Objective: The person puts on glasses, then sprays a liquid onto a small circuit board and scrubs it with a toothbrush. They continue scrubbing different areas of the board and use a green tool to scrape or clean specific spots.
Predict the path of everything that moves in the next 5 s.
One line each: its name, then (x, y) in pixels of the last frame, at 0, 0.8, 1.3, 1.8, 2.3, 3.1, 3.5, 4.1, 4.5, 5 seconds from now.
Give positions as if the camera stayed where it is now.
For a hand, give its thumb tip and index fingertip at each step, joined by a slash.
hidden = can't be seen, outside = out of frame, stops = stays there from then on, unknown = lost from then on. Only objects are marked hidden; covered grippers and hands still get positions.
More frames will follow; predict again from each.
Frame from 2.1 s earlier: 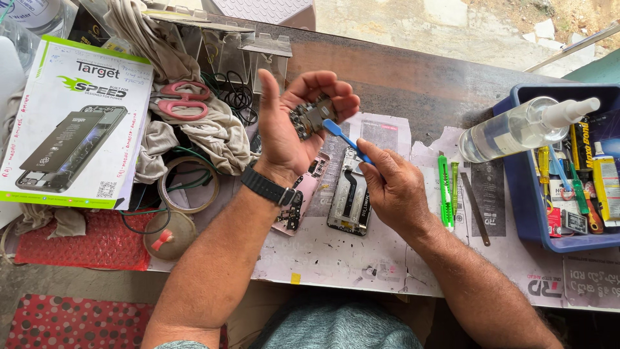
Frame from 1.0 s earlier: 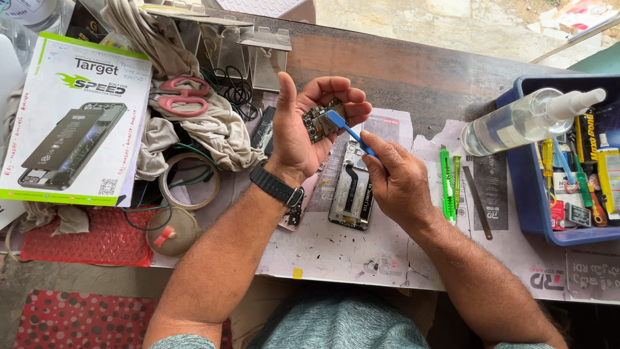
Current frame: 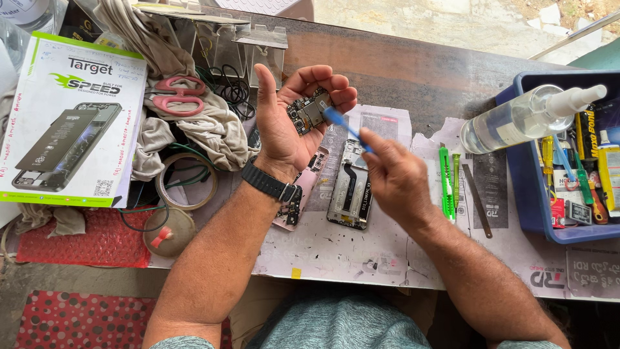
small circuit board: (310, 111) (314, 113) (312, 111) (315, 114) (327, 125) (328, 121) (311, 109) (329, 126) (309, 111) (308, 111)
blue toothbrush: (365, 146) (364, 147) (369, 147) (366, 149) (363, 149) (381, 140) (372, 145) (371, 146) (362, 150) (361, 151)
left hand: (250, 70)/(326, 72) (257, 73)/(336, 76) (249, 70)/(328, 72) (254, 74)/(335, 73) (285, 82)/(356, 88) (285, 81)/(352, 87) (254, 70)/(328, 73) (289, 82)/(351, 94) (253, 70)/(322, 75) (251, 70)/(320, 76)
right hand: (361, 155)/(359, 133) (363, 156)/(361, 132) (365, 153)/(365, 130) (363, 157)/(364, 133) (361, 157)/(362, 135) (375, 146)/(377, 123) (367, 154)/(367, 130) (366, 153)/(366, 130) (361, 160)/(359, 135) (360, 161)/(357, 137)

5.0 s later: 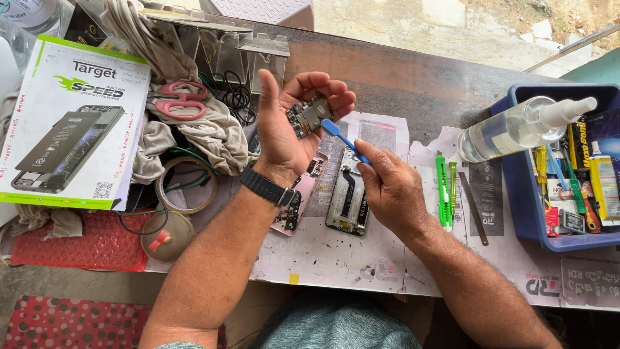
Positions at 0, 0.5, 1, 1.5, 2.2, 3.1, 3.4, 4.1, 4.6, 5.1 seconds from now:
small circuit board: (310, 116) (312, 117) (324, 121) (318, 122) (332, 129) (336, 136) (332, 132) (330, 135) (326, 130) (345, 148)
blue toothbrush: (360, 157) (351, 165) (358, 162) (358, 169) (356, 167) (354, 166) (350, 168) (373, 156) (378, 159) (416, 190)
left hand: (254, 75)/(322, 82) (260, 77)/(326, 85) (275, 84)/(340, 92) (269, 84)/(335, 91) (283, 94)/(354, 101) (288, 99)/(360, 104) (282, 96)/(354, 100) (282, 96)/(355, 102) (294, 86)/(341, 91) (341, 119)/(364, 114)
right hand: (359, 166)/(357, 142) (352, 171)/(350, 149) (357, 171)/(355, 147) (354, 177)/(353, 155) (355, 175)/(355, 152) (353, 174)/(352, 151) (350, 177)/(349, 154) (366, 163)/(368, 141) (376, 157)/(376, 136) (415, 196)/(424, 198)

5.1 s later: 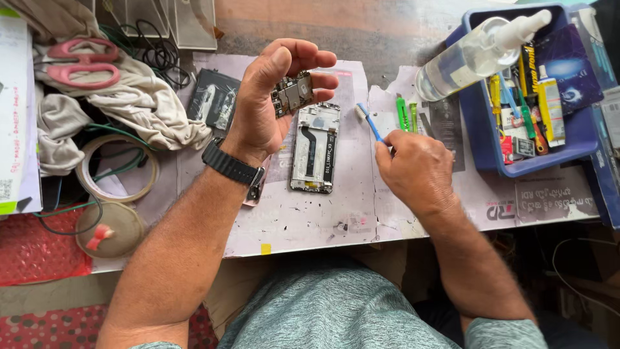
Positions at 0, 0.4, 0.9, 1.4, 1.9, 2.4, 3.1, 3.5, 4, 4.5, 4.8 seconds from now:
small circuit board: (293, 94) (293, 107) (251, 120) (292, 128) (304, 128) (342, 110) (322, 131) (331, 145) (333, 147) (325, 146) (324, 142)
blue toothbrush: (379, 138) (364, 153) stops
left hand: (282, 56)/(311, 51) (273, 65)/(313, 64) (219, 79)/(274, 76) (240, 57)/(326, 71) (259, 65)/(335, 78) (293, 80)/(284, 50) (287, 133)/(303, 109) (283, 133)/(295, 114) (285, 136)/(295, 129) (284, 135)/(292, 140) (284, 137)/(292, 139)
right hand: (378, 144)/(387, 145) (357, 170)/(375, 143) outside/(302, 348) (306, 159)/(320, 127) (315, 139)/(319, 108) (347, 130)/(355, 98) (335, 155)/(336, 124) (341, 165)/(339, 132) (341, 165)/(340, 132) (336, 164)/(334, 132) (331, 162)/(333, 132)

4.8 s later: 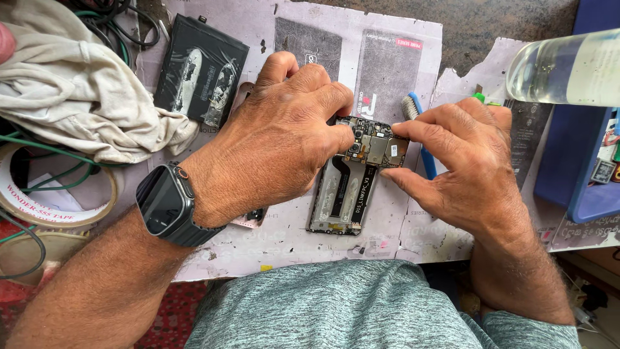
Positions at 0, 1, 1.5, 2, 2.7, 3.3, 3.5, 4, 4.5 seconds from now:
small circuit board: (378, 144) (377, 143) (376, 142) (384, 172) (373, 153) (372, 149) stops
right hand: (383, 177)/(397, 135) (379, 171)/(394, 128) (376, 178)/(395, 130) (397, 201)/(404, 153) (382, 188)/(392, 143) (377, 183)/(392, 137) stops

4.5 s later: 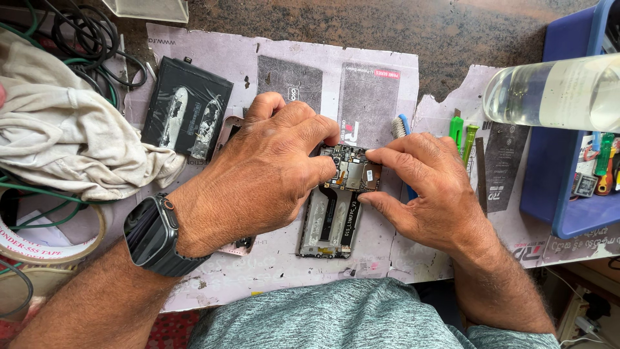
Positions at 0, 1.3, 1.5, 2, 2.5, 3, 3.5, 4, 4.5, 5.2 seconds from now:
small circuit board: (356, 170) (354, 169) (355, 169) (356, 171) (356, 173) (357, 174) (352, 180) (352, 195) (351, 201) (350, 200)
left hand: (310, 175)/(326, 178) (312, 175)/(324, 177) (310, 176)/(322, 176) (310, 181)/(322, 176) (310, 179)/(321, 176) (311, 178)/(321, 176) (341, 208)/(348, 163) (335, 202)/(343, 193) (336, 203)/(344, 195) (336, 192)/(327, 189)
right hand: (363, 201)/(373, 158) (364, 200)/(373, 154) (363, 199)/(372, 152) (363, 200)/(373, 153) (365, 202)/(375, 156) (365, 201)/(376, 158) (370, 189)/(386, 175) (359, 203)/(373, 187) (352, 210)/(370, 187) (351, 211)/(368, 185)

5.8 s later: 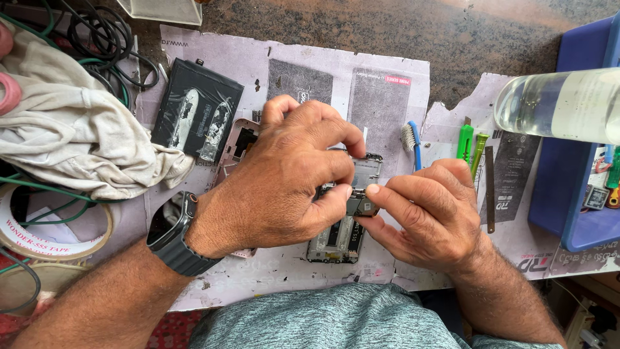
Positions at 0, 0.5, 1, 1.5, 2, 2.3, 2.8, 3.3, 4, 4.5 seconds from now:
small circuit board: (358, 203) (400, 182) (371, 171) (367, 170) (362, 171) stops
left hand: (344, 192)/(336, 194) (324, 182)/(346, 157) (329, 174)/(346, 153) (321, 167)/(345, 141) (325, 169)/(345, 147) (321, 168)/(348, 143) (313, 170)/(343, 148) (314, 169)/(343, 147) (312, 171)/(339, 153) (317, 167)/(340, 153)
right hand: (357, 212)/(373, 191) (407, 207)/(427, 164) (373, 197)/(397, 158) (372, 195)/(389, 155) (369, 200)/(382, 156) (366, 204)/(378, 157) stops

